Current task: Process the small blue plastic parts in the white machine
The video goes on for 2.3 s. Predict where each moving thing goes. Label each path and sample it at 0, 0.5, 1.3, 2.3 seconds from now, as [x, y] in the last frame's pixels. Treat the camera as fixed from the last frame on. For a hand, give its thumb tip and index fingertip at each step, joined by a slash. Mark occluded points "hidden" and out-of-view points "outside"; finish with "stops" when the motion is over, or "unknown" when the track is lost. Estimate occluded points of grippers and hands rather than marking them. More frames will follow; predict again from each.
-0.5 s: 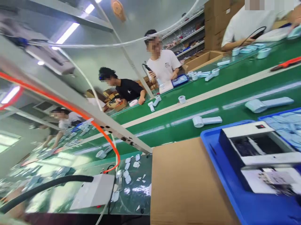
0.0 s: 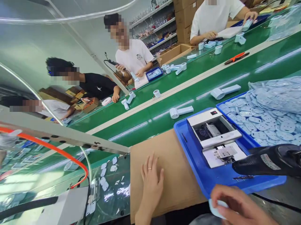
small light blue plastic part: [218, 208] [172, 169] [173, 172] [175, 173]
left hand: [158, 168]/[160, 155] [163, 176]/[165, 159] [165, 176]/[166, 160] [164, 174]/[166, 163]
right hand: [207, 201]/[204, 206] [178, 175]/[172, 174] [176, 174]/[174, 176] [176, 174]/[174, 178]

